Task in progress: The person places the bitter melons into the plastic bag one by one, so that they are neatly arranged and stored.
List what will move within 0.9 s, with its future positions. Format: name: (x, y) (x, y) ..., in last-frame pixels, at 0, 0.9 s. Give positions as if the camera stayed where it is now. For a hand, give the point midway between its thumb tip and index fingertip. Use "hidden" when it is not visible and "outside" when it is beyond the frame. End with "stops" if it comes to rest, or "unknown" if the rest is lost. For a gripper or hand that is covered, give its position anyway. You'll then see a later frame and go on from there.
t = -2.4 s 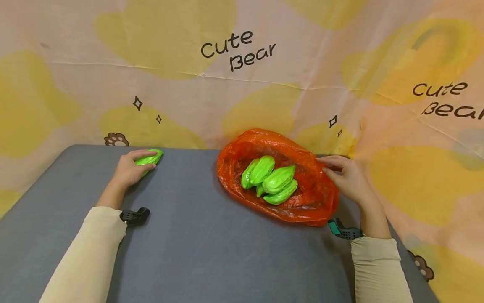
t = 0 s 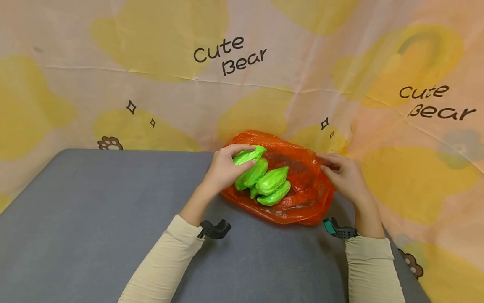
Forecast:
green bitter melon: (249, 157) (265, 162)
left hand: (253, 155) (271, 161)

